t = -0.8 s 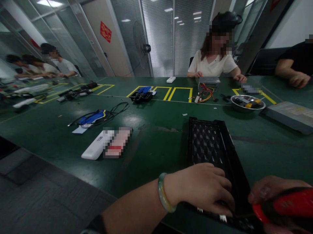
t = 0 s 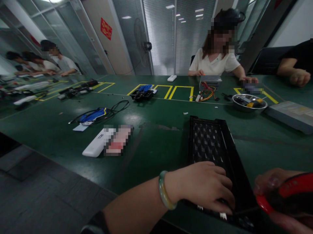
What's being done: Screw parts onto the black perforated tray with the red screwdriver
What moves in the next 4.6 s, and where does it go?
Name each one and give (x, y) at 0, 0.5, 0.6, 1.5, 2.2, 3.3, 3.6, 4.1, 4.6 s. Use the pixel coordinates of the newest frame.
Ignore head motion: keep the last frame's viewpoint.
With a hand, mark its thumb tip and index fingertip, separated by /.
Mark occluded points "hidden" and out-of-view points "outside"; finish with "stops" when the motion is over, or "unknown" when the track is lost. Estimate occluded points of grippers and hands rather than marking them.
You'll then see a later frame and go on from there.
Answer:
red and black screwdriver: hidden hidden hidden (269, 163) (225, 166) (204, 154) stops
left hand: (235, 217)/(232, 207) (233, 215)/(232, 206) (234, 216)/(231, 205) (205, 149)/(205, 150) (239, 179)/(224, 157) (212, 159)/(207, 153) (212, 152)/(204, 151) (201, 136)/(200, 137) (195, 138)/(188, 130)

